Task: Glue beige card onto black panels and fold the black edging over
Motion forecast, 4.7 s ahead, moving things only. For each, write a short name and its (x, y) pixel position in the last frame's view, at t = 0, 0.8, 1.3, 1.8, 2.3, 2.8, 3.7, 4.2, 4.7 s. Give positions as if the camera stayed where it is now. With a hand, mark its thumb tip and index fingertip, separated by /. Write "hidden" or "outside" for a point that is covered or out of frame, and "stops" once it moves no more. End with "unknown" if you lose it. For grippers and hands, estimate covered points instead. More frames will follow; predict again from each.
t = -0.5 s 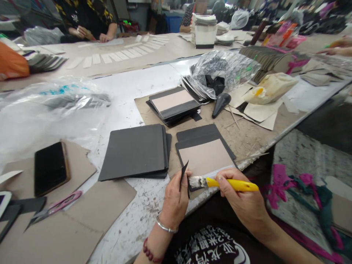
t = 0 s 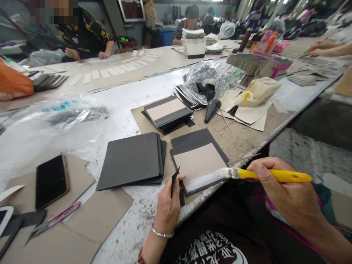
yellow-handled glue brush: (263, 175) (238, 189) (249, 186) (238, 171) (237, 169) (236, 169) (235, 170) (234, 169) (232, 168)
black edging strip: hidden (216, 191) (212, 192) (207, 175) stops
black edging strip: (175, 181) (202, 196) (180, 191) (181, 172) stops
left hand: (178, 180)/(184, 178) (214, 204)/(216, 211) (192, 196)/(191, 205) (187, 180)/(185, 186) (187, 183)/(183, 187) stops
right hand: (257, 164)/(253, 170) (222, 185)/(213, 187) (232, 183)/(235, 191) (227, 169)/(236, 177) (225, 169)/(236, 176) (225, 169)/(233, 175) (225, 169)/(233, 176) (225, 170)/(233, 175) (225, 170)/(230, 174)

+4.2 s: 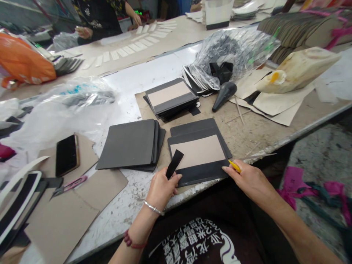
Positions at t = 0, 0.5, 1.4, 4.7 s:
yellow-handled glue brush: (236, 167) (234, 166) (238, 176) (295, 61)
black panel faced with beige card: (197, 154) (197, 154) (195, 154) (170, 95)
right hand: (225, 167)/(233, 173) (225, 167)/(231, 172) (224, 166)/(220, 167) (289, 62)/(287, 63)

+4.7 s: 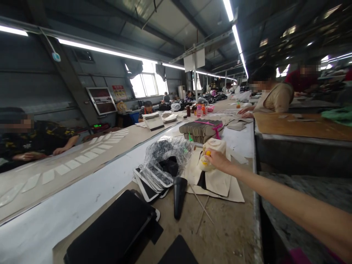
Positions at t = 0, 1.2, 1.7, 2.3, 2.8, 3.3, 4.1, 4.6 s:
yellow-handled glue brush: (207, 154) (224, 155) (226, 213) outside outside outside (201, 263) outside
right hand: (205, 155)/(204, 155) (221, 152)/(220, 153) (221, 201)/(221, 207) outside outside outside outside/(198, 256) outside

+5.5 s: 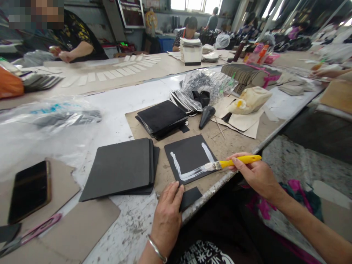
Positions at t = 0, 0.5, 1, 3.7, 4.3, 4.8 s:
yellow-handled glue brush: (231, 163) (243, 164) (205, 170) hidden (344, 238) (236, 179)
black edging strip: (190, 197) (190, 197) (191, 198) hidden (164, 206) (143, 197)
beige card sheet: hidden hidden hidden hidden (239, 233) (194, 191)
right hand: (232, 158)/(229, 161) (239, 161)/(237, 162) (204, 165)/(202, 166) unknown

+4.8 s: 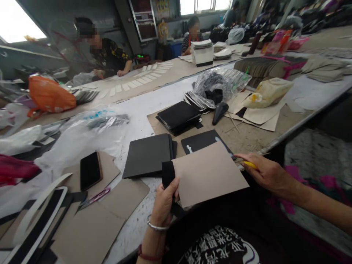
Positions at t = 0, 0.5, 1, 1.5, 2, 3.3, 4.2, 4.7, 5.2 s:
yellow-handled glue brush: (249, 164) (236, 146) (232, 148) (232, 150) stops
black edging strip: (168, 175) (182, 150) (187, 152) (189, 153) (190, 155) (190, 157) (195, 165) (197, 169) (198, 168)
beige card sheet: (209, 173) (209, 150) stops
left hand: (181, 178)/(175, 195) (190, 153)/(185, 163) (191, 157)/(191, 161) (192, 158)/(191, 162) (191, 158)/(191, 162) (191, 159)/(189, 162) (199, 170)/(191, 161) (196, 172)/(192, 161) (195, 169)/(192, 161)
right hand: (243, 164)/(234, 156) (226, 147)/(232, 153) (224, 149)/(230, 153) stops

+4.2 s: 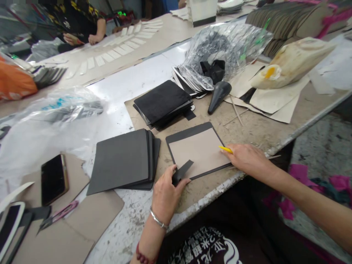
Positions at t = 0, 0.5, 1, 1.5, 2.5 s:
yellow-handled glue brush: (228, 150) (228, 151) (228, 152) (228, 151) (250, 157)
black edging strip: (182, 172) (185, 177) (185, 176) stops

